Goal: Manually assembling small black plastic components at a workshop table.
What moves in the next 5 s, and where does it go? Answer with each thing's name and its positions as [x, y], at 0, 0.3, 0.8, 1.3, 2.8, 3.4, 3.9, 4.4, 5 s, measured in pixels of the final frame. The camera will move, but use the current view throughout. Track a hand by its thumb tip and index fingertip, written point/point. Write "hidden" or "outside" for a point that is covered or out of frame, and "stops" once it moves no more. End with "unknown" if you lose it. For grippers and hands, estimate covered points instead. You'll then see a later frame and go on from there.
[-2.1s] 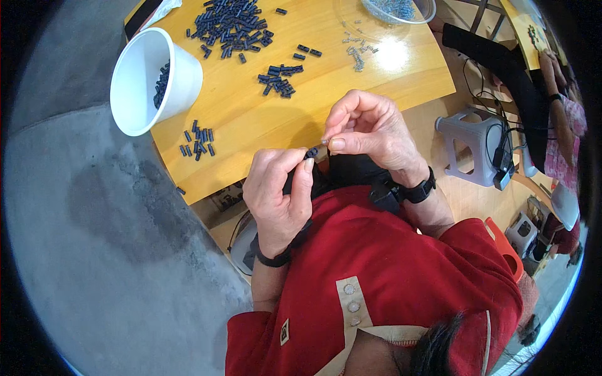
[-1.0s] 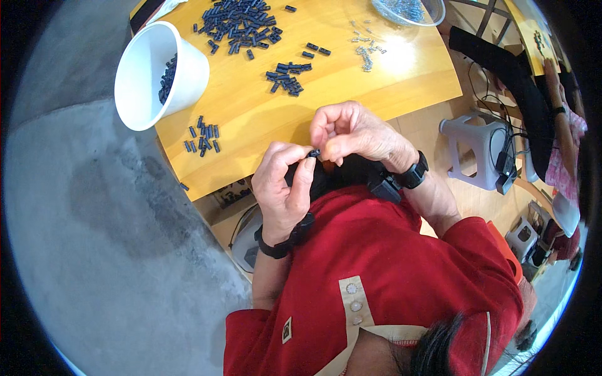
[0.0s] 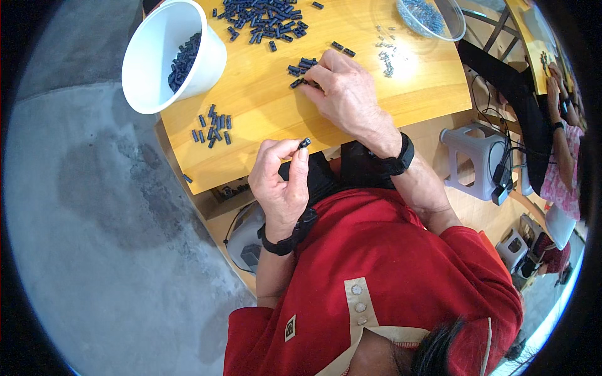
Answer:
black plastic housing: [305, 143] [306, 143] [322, 147] [334, 153] [344, 159] [347, 159] [354, 162] hidden hidden
tiny metal spring: [309, 140] [309, 140] [326, 144] [338, 151] hidden hidden hidden hidden hidden
small black plastic insert: hidden hidden [356, 123] [362, 139] [354, 155] [355, 157] [359, 162] hidden hidden
right hand: [307, 86]/[312, 79] [307, 83]/[314, 79] [365, 120]/[349, 113] [368, 135]/[358, 127] [361, 157]/[361, 150] [360, 154]/[356, 151] [369, 161]/[340, 158] [358, 166]/[336, 166] [349, 173]/[333, 171]

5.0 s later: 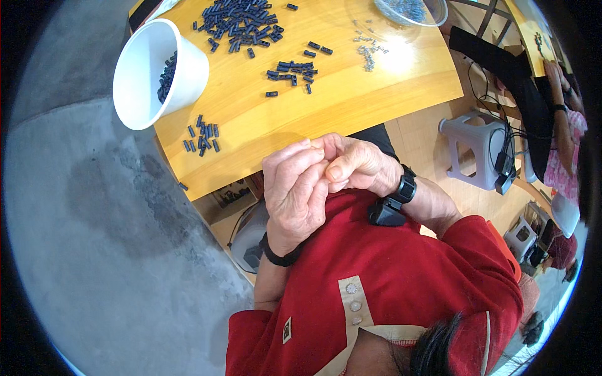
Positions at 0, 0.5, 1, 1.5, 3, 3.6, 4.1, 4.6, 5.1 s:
black plastic housing: hidden [233, 143] [225, 137] [218, 131] stops
black plastic housing: hidden hidden hidden hidden [322, 146] [321, 144] [321, 153] [322, 159] [327, 157]
tiny metal spring: hidden hidden hidden hidden hidden hidden [367, 121] [341, 148] [332, 153]
left hand: [329, 171]/[324, 165] [236, 148]/[226, 145] [209, 131]/[202, 127] [270, 104]/[268, 91] [317, 148]/[318, 141] [315, 148]/[315, 142] [317, 158]/[315, 150] [313, 163]/[313, 156] [314, 162]/[318, 154]
right hand: [329, 173]/[315, 172] [312, 135]/[316, 138] [324, 113]/[329, 118] [321, 113]/[326, 118] [333, 144]/[337, 142] [387, 56]/[388, 53] [375, 119]/[369, 112] [349, 147]/[348, 130] [339, 157]/[343, 147]

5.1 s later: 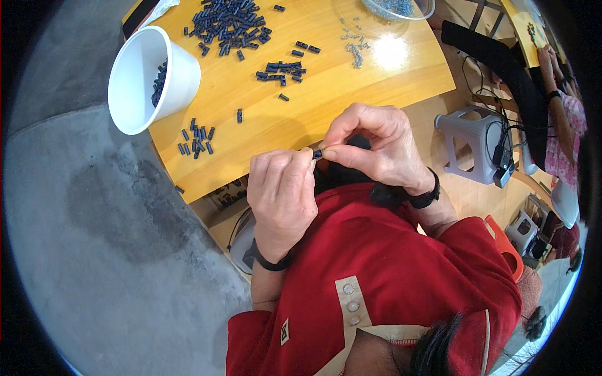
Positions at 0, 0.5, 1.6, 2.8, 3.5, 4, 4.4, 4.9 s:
black plastic housing: [317, 154] [316, 163] [283, 152] [311, 158] [311, 160] [316, 166] stops
tiny metal spring: [322, 150] [321, 162] [286, 149] [315, 156] [315, 158] [321, 164] stops
small black plastic insert: [284, 98] [284, 98] hidden [330, 149] [324, 155] [333, 152] [333, 157] [335, 158]
left hand: [305, 160]/[307, 152] [304, 167]/[308, 157] [276, 156]/[274, 152] [305, 162]/[303, 155] [302, 164]/[302, 159] [311, 171]/[310, 163] stops
right hand: [329, 154]/[333, 144] [328, 164]/[328, 153] [291, 99]/[286, 94] [342, 147]/[337, 142] [332, 157]/[330, 150] [343, 154]/[339, 144] [341, 159]/[338, 152] [344, 161]/[341, 154]

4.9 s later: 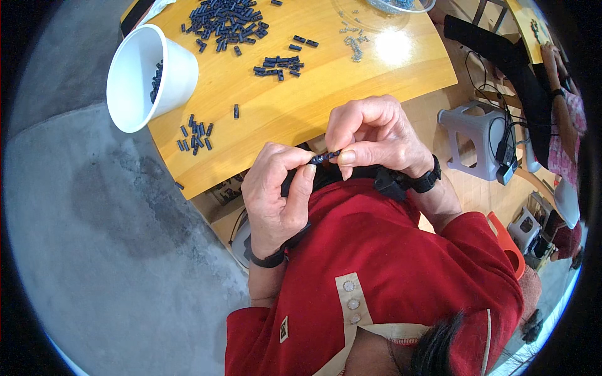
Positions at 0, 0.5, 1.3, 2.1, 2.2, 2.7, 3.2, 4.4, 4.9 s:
black plastic housing: [316, 160] [315, 156] [314, 151] [316, 151] [316, 149] [317, 144] [317, 151] [219, 133] [215, 125]
small black plastic insert: [332, 154] [325, 151] [322, 147] [320, 148] [320, 147] [323, 139] hidden hidden hidden
left hand: [306, 164]/[307, 159] [307, 160]/[306, 156] [305, 158]/[305, 151] [311, 157]/[310, 145] [310, 156]/[309, 142] [314, 152]/[312, 142] [312, 155]/[311, 147] [224, 135]/[218, 138] [210, 127]/[206, 124]
right hand: [341, 157]/[339, 150] [333, 153]/[331, 147] [330, 135]/[325, 140] [328, 137]/[328, 148] [327, 137]/[328, 147] [335, 112]/[330, 137] [324, 137]/[308, 150] [313, 113]/[318, 110] [314, 109]/[321, 110]

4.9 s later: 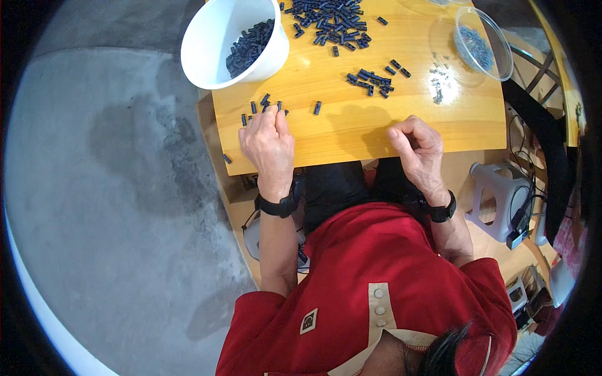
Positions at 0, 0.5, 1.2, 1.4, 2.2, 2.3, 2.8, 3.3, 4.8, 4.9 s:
black plastic housing: hidden hidden hidden hidden hidden hidden [388, 149] [365, 156] [366, 151] [370, 155]
left hand: [280, 112]/[276, 109] [324, 107]/[322, 99] [334, 358]/[371, 309] outside/[319, 375] [333, 347]/[344, 330] [369, 246]/[366, 240] [377, 162]/[375, 144] [365, 155]/[365, 146] stops
right hand: [388, 132]/[393, 135] [391, 130]/[394, 134] [391, 117]/[396, 113] [374, 104]/[379, 90] [369, 98]/[372, 89] [372, 99]/[374, 91] [400, 139]/[384, 149] [373, 155]/[374, 159] [423, 100]/[420, 100] [408, 135]/[403, 136]

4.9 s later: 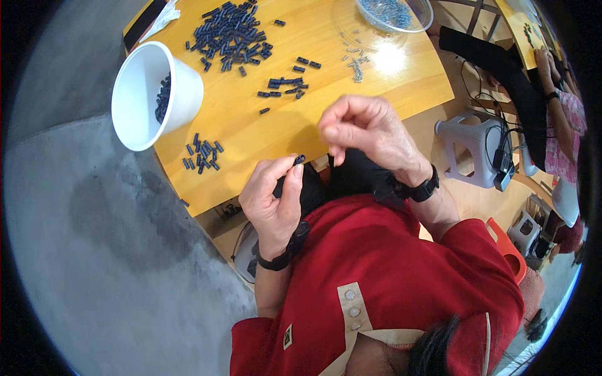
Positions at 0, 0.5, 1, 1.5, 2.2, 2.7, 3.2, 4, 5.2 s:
black plastic housing: [299, 160] [307, 169] [310, 168] [315, 175] [282, 167] [286, 166] [316, 169] [319, 172] [320, 172]
tiny metal spring: hidden [316, 167] [316, 164] [320, 174] [285, 165] [289, 164] [319, 167] [322, 170] hidden
small black plastic insert: [264, 111] [264, 111] [264, 111] [264, 111] hidden hidden [334, 150] [335, 164] [328, 168]
left hand: [295, 165]/[293, 157] [301, 175]/[299, 168] [300, 176]/[301, 169] [311, 177]/[310, 171] [280, 173]/[276, 167] [284, 170]/[279, 165] [310, 175]/[306, 168] [313, 175]/[311, 170] [312, 176]/[313, 172]
right hand: [327, 128]/[323, 130] [324, 163]/[320, 153] [323, 164]/[323, 153] [330, 169]/[316, 158] [274, 123]/[267, 114] [292, 128]/[285, 125] [342, 142]/[327, 137] [344, 164]/[339, 154] [338, 156]/[333, 159]

